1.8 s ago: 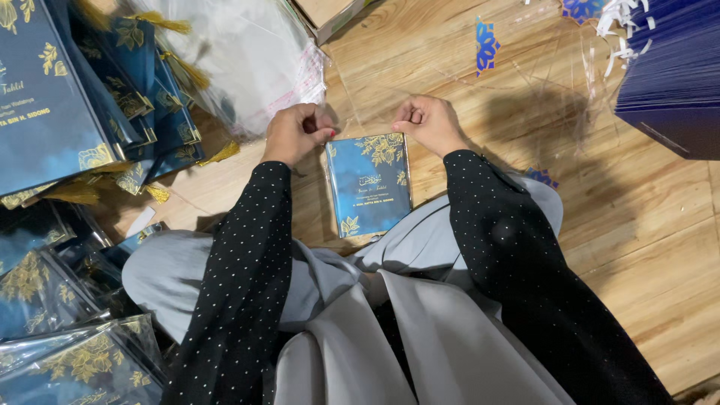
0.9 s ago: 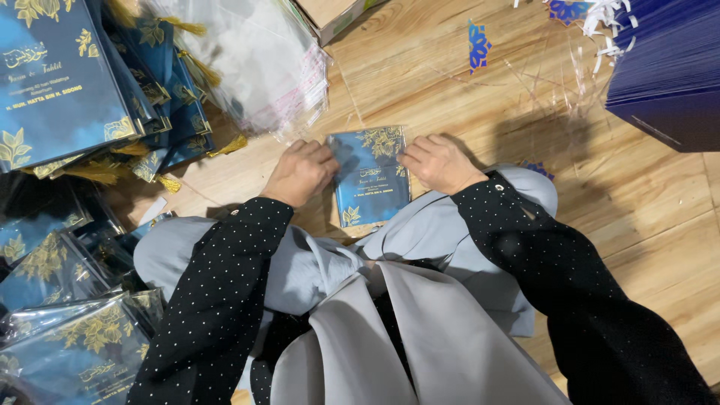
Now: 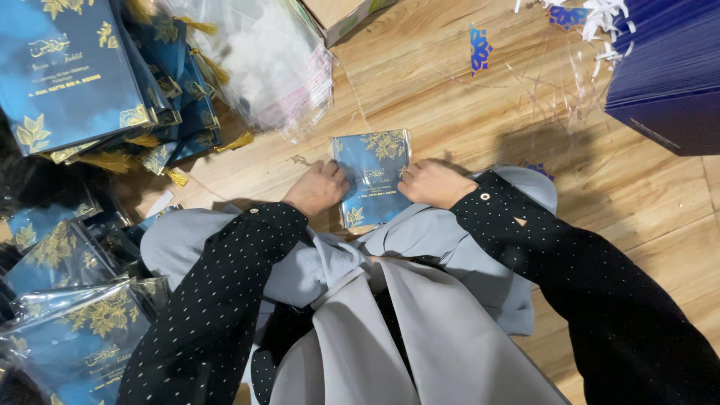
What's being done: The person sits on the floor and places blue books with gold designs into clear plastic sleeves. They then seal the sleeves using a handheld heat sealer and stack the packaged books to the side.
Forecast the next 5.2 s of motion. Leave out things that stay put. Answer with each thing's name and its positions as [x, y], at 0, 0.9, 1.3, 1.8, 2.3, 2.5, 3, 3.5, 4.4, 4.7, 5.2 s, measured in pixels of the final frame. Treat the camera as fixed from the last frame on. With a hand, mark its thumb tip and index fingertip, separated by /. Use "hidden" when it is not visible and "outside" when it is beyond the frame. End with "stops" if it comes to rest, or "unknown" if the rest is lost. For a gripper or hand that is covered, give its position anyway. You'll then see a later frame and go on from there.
blue and gold book in plastic sleeve: [372, 179] [320, 158] [36, 334] [35, 346] [28, 355] stops
blue and gold book with tassel: [68, 68] [68, 68] [68, 68] [68, 68] [69, 49] [67, 70] [339, 170] [395, 157] [403, 145] [397, 145] [396, 147]
left hand: [336, 188]/[341, 185] [263, 186]/[259, 177] outside [72, 330]/outside [71, 105]/[53, 122] [71, 121]/[52, 137] [269, 180]/[253, 162] [345, 130]/[344, 128] [361, 110]/[362, 108] [297, 99]/[285, 96] [271, 94]/[269, 94]
right hand: [412, 185]/[411, 187] [384, 178]/[364, 177] [379, 186]/[368, 181] [369, 202]/[365, 189] [365, 202]/[362, 193] [360, 203]/[357, 194] [399, 166]/[393, 100] [414, 138]/[420, 136] [380, 138]/[380, 121] [385, 143]/[385, 124] [385, 144]/[388, 125]

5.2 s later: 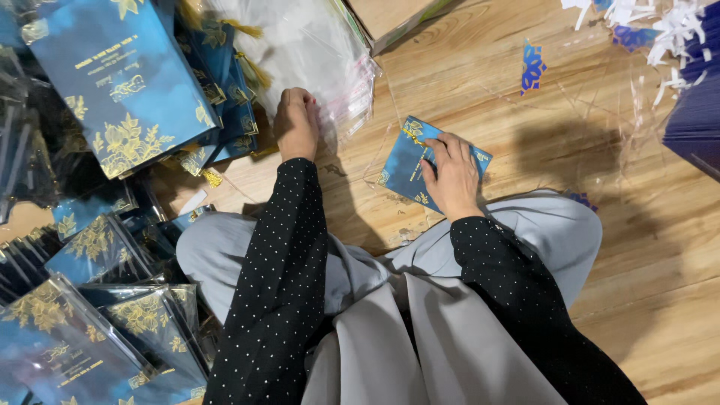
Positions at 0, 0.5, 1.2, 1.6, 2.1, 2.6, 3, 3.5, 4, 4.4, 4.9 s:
blue and gold book with tassel: [434, 166] [431, 176] [395, 213] [394, 214] [434, 170] [452, 149] [481, 141] [525, 142] [463, 163] [455, 170] [451, 174]
clear plastic sleeve: hidden hidden hidden hidden [316, 81] [326, 88] [391, 128] [399, 122] [404, 107] stops
left hand: [310, 101]/[308, 101] [317, 116]/[313, 117] [301, 107]/[299, 112] [306, 110]/[303, 120] [323, 119]/[319, 126] [340, 129]/[336, 131] [415, 166]/[414, 168] [400, 148]/[400, 149] [416, 133]/[411, 131] [420, 137]/[415, 137] [433, 134]/[419, 135]
right hand: [422, 162]/[428, 143] [412, 148]/[431, 139] [375, 205]/[388, 179] [374, 213]/[383, 184] [426, 146]/[436, 119] [464, 117]/[477, 115] [497, 111]/[511, 115] [546, 114]/[549, 111] [465, 137]/[490, 125] [457, 142]/[478, 138] [444, 146]/[462, 147]

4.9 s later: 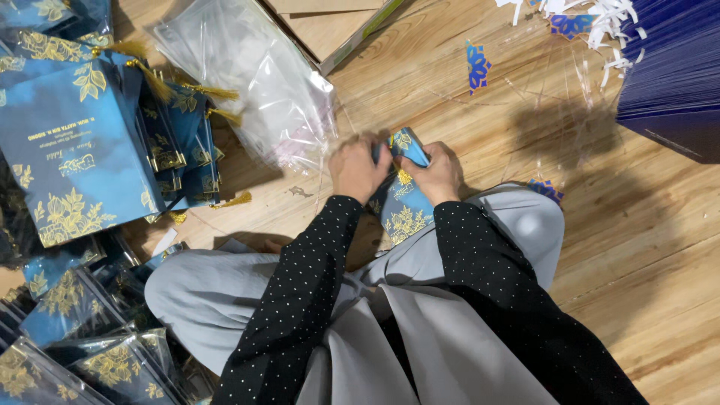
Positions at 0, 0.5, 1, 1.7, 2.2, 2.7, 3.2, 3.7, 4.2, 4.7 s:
blue and gold book with tassel: [407, 187] [393, 182] stops
left hand: [388, 148]/[375, 150] [375, 126]/[377, 113] [372, 120]/[373, 123] [376, 114]/[381, 121] [385, 116]/[390, 120] [386, 115]/[390, 120] [389, 120]/[389, 117] [389, 118]/[387, 113] [387, 123]/[385, 118] [402, 126]/[399, 125]
right hand: [401, 158]/[420, 155] [395, 159]/[419, 149] [386, 159]/[410, 142] [387, 159]/[408, 143] [384, 160]/[403, 146] [385, 161]/[400, 148] [387, 157]/[403, 148] [386, 160]/[401, 149] stops

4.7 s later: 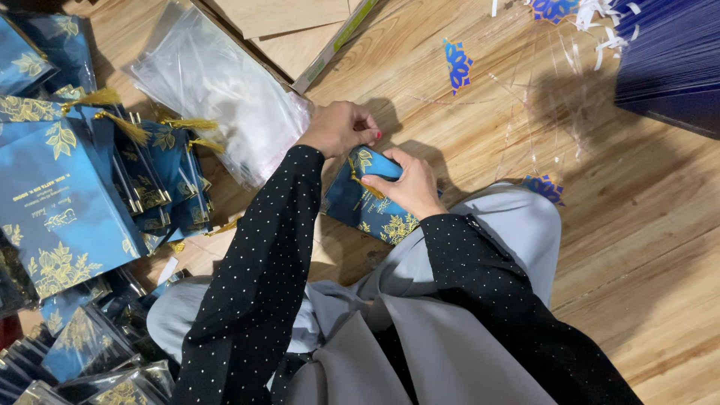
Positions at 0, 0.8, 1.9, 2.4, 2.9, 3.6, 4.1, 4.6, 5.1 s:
left hand: [380, 138]/[377, 137] [378, 146]/[383, 144] [384, 138]/[392, 131] [290, 133]/[238, 129] [319, 177]/[292, 170] [361, 130]/[348, 118] [359, 138]/[357, 136] [364, 140]/[361, 139] [373, 141]/[373, 140]
right hand: [364, 178]/[380, 162] [365, 181]/[382, 163] [370, 173]/[385, 159] [375, 161]/[391, 154] [368, 168]/[383, 165] [360, 178]/[381, 159] stops

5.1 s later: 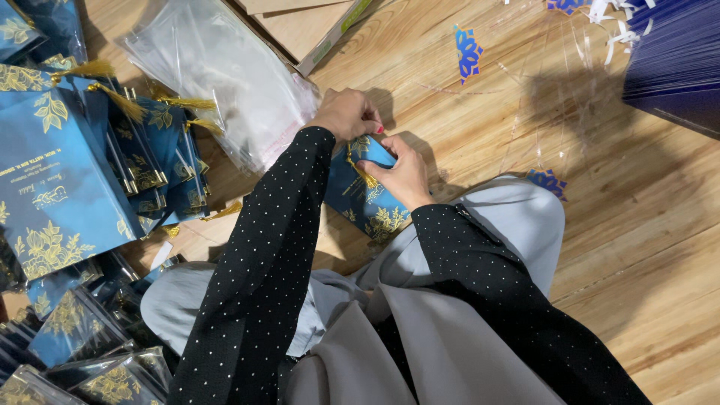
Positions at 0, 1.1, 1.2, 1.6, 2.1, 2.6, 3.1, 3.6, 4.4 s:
blue and gold book with tassel: [369, 188] [362, 184] [361, 184] [365, 177] [386, 201] [388, 210] [387, 203] [389, 203] [386, 198]
clear plastic sleeve: [317, 121] [318, 118] [319, 118] [334, 113] [341, 135] [346, 135] [355, 130] [357, 132] [368, 150]
left hand: [377, 129]/[377, 128] [397, 140]/[395, 136] [404, 131]/[399, 88] [321, 156]/[320, 154] [355, 188]/[341, 197] [341, 203]/[341, 200] [363, 216]/[351, 214] [355, 202]/[344, 189] [370, 217]/[364, 208]
right hand: [359, 165]/[377, 147] [372, 150]/[381, 146] [380, 155]/[383, 147] [370, 153]/[382, 150] [395, 157]/[395, 154] [401, 179]/[398, 177] [414, 186]/[414, 182] [419, 167]/[416, 161] [432, 189]/[429, 187]

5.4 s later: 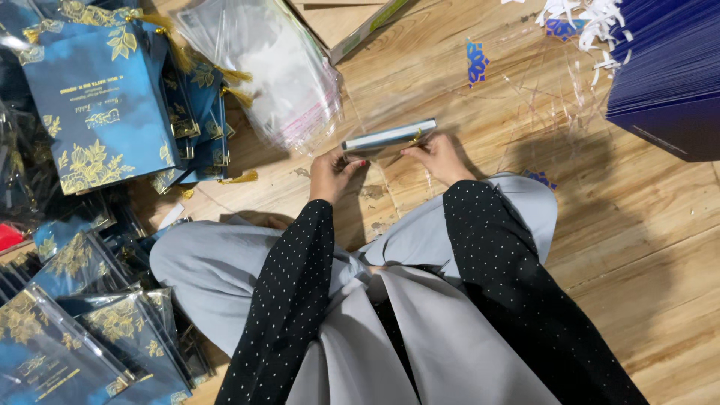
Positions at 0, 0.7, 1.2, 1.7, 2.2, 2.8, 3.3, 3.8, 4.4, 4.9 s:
blue and gold book with tassel: [389, 137] [372, 145] [375, 156] [398, 165] [400, 164] [396, 151] [380, 169] stops
clear plastic sleeve: [389, 141] [372, 150] [375, 161] [398, 172] [400, 172] [399, 132] [380, 145] [378, 146] [380, 151] [380, 157]
left hand: [364, 165]/[360, 162] [380, 152]/[378, 118] [342, 105]/[344, 101] [376, 130]/[377, 124] [366, 142]/[367, 138] [350, 108]/[356, 121] [343, 139]/[336, 131] [344, 138]/[328, 136] [344, 124]/[343, 130] [343, 118]/[339, 119]
right hand: [400, 153]/[403, 151] [371, 160]/[374, 114] [370, 160]/[376, 126] [424, 122]/[417, 123] [434, 130]/[431, 126] [466, 87]/[453, 89] [428, 117]/[430, 125] [403, 125]/[409, 123] [411, 113]/[409, 114] [408, 110]/[408, 111]

